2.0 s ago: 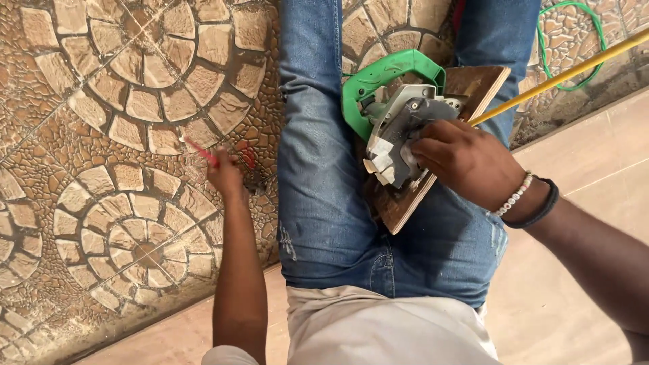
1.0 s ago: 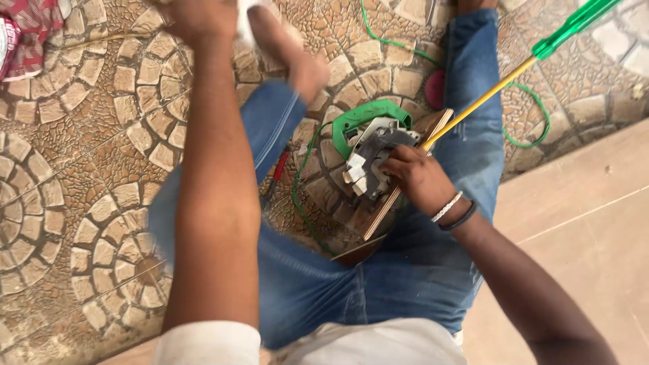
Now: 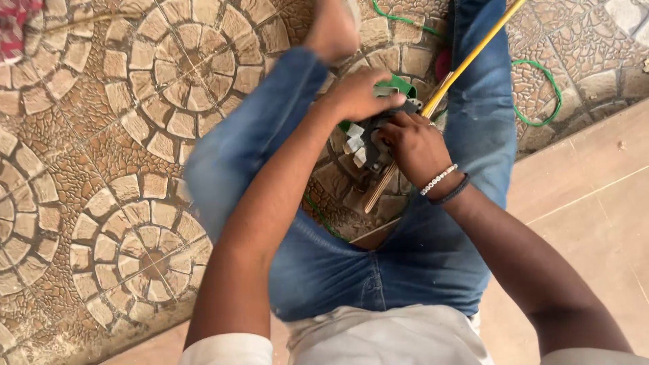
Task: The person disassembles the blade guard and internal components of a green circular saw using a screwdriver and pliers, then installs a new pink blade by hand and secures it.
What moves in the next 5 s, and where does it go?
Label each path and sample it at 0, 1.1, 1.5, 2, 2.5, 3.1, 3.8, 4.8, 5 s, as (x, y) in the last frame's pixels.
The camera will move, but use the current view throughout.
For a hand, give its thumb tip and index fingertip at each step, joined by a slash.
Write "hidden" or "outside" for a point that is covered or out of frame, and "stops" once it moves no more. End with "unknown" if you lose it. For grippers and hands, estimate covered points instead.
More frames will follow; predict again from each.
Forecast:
green circular saw with plywood base: (380, 132) (388, 119) (390, 121) (386, 117) (379, 116) (373, 119) (377, 120) stops
yellow screwdriver with green handle: (492, 32) (457, 55) (514, 112) (551, 149) (509, 92) stops
silver saw blade: hidden (392, 140) (390, 140) (385, 137) (376, 137) (373, 140) (377, 141) stops
dark round blade flange: hidden (394, 139) (392, 138) (386, 136) (380, 134) (377, 136) (380, 138) hidden hidden
small black arbor bolt: hidden (395, 139) (392, 138) (387, 136) (379, 122) (378, 127) (377, 133) hidden hidden
left hand: (400, 101)/(387, 78) (399, 120)/(390, 91) (394, 117)/(387, 94) (386, 112)/(375, 85) (380, 109)/(367, 79) (382, 112)/(362, 77) (381, 113)/(361, 71) stops
right hand: (390, 142)/(384, 136) (476, 62)/(472, 72) (559, 129)/(557, 134) (541, 180)/(551, 182) (392, 137)/(385, 122) (377, 137)/(385, 131) (391, 139)/(382, 128) (381, 137)/(386, 124) (376, 131)/(387, 123)

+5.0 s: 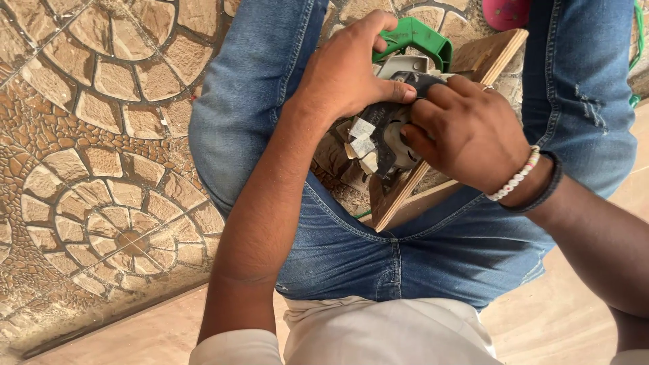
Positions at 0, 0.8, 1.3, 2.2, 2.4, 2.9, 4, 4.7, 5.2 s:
right hand: (405, 131)/(422, 120) (414, 146)/(401, 134) (401, 143)/(409, 122) (403, 150)/(401, 133) (414, 147)/(418, 134) (422, 145)/(408, 133) (415, 148)/(421, 129) (408, 155)/(419, 136) (413, 157)/(415, 135)

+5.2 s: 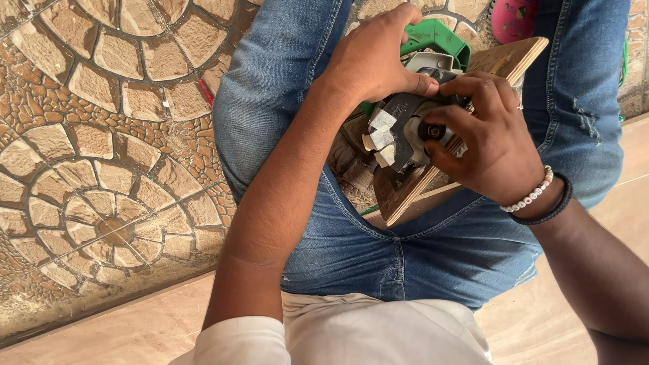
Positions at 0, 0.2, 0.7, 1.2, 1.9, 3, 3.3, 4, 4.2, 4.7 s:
green circular saw with plywood base: (426, 103) (426, 104) (425, 105) (425, 103) (450, 96) stops
silver saw blade: (424, 132) (421, 131) (429, 132) (432, 128) (471, 123) (501, 127) (533, 142) outside outside outside
dark round blade flange: (431, 130) (429, 128) (431, 130) (430, 127) hidden (422, 113) (431, 109) (453, 96) (452, 88) (421, 73)
small black arbor bolt: (434, 131) (434, 127) (452, 113) (448, 107) hidden hidden hidden hidden hidden hidden
left hand: (435, 92)/(416, 19) (435, 93)/(415, 19) (435, 93)/(414, 20) (433, 91)/(414, 21) (442, 124)/(465, 68) (457, 131)/(452, 99) (464, 133)/(459, 103) (453, 97)/(456, 83) (449, 90)/(454, 74) (422, 72)/(424, 56)
right hand: (433, 149)/(438, 126) (430, 141)/(440, 125) (457, 121)/(478, 122) (456, 118)/(453, 106) (468, 141)/(459, 147) (479, 148)/(478, 167) (530, 169)/(525, 186) (622, 194)/(601, 200) outside (477, 47)/(528, 21)

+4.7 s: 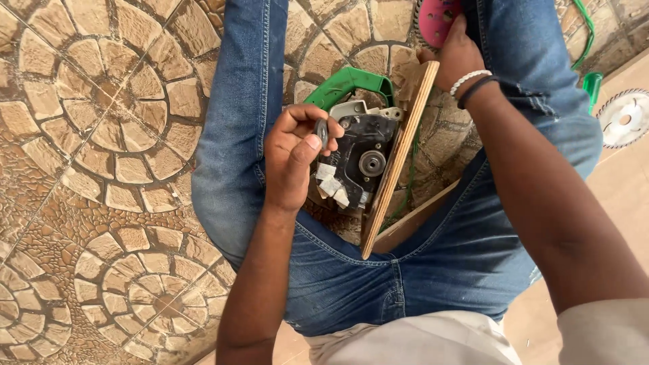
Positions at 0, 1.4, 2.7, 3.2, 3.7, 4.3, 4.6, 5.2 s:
pink saw blade: (439, 18) (401, 62) (412, 44) (415, 23) (443, 7) (473, 10) (477, 104) (454, 110)
dark round blade flange: (321, 133) (325, 119) (323, 121) (323, 118) (325, 117) (325, 145) hidden hidden
left hand: (317, 135)/(323, 116) (322, 123)/(325, 105) (320, 125)/(323, 107) (320, 122)/(324, 104) (322, 122)/(324, 103) (310, 139)/(334, 139) (347, 149)/(360, 154) (354, 147)/(356, 143)
right hand: (420, 54)/(461, 15) (408, 82)/(423, 53) (409, 72)/(447, 19) (405, 58)/(441, 4) (461, 16)/(443, 18) (510, 35)/(496, 50) (514, 125)/(502, 137) (492, 122)/(474, 133)

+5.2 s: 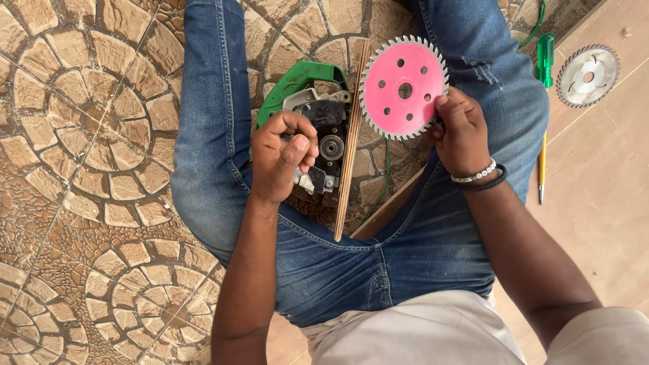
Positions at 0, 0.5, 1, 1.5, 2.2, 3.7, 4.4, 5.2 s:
pink saw blade: (405, 89) (405, 86) (405, 86) (372, 136) (392, 133) (334, 148) (340, 145) (352, 143)
dark round blade flange: hidden hidden hidden hidden (315, 155) (269, 132) (273, 130) (330, 145)
left hand: (303, 138)/(310, 135) (303, 138)/(311, 134) (304, 138)/(312, 136) (320, 139)/(329, 138) (341, 156)/(341, 148) (289, 117)/(293, 120) (296, 116)/(296, 115) (347, 155)/(341, 116)
right hand: (445, 95)/(431, 109) (446, 94)/(432, 108) (445, 94)/(431, 108) (403, 148)/(400, 151) (433, 130)/(428, 141) (369, 148)/(376, 163) (372, 157)/(385, 177) (398, 106)/(387, 104)

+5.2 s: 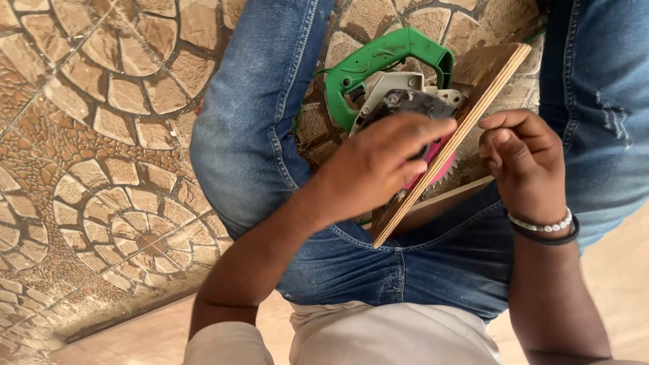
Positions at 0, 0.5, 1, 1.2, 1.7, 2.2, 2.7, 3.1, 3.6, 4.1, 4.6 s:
dark round blade flange: (418, 152) (417, 152) (417, 151) (417, 151) (418, 150) (416, 147) (416, 147) (413, 148) (414, 148) (407, 151) (404, 154)
small black arbor bolt: hidden (500, 139) (493, 146) (500, 126) (520, 126) (510, 129) (474, 144) (450, 152) (445, 152) (414, 157) (407, 157)
left hand: (432, 170)/(450, 126) (421, 160)/(440, 134) (415, 167)/(419, 137) (414, 165)/(419, 137) (412, 154)/(416, 141) (412, 155)/(413, 139) (411, 152)/(411, 142) (405, 150)/(420, 124) (411, 153)/(423, 124) (404, 146)/(415, 120) (398, 144)/(398, 89)
right hand: (502, 131)/(488, 122) (515, 118)/(502, 111) (505, 126)/(490, 119) (512, 136)/(512, 103) (520, 131)/(535, 116) (527, 130)/(522, 133) (477, 148)/(475, 141) (445, 158)/(450, 147) (444, 157)/(448, 147) (424, 164)/(419, 155) (420, 162)/(405, 151)

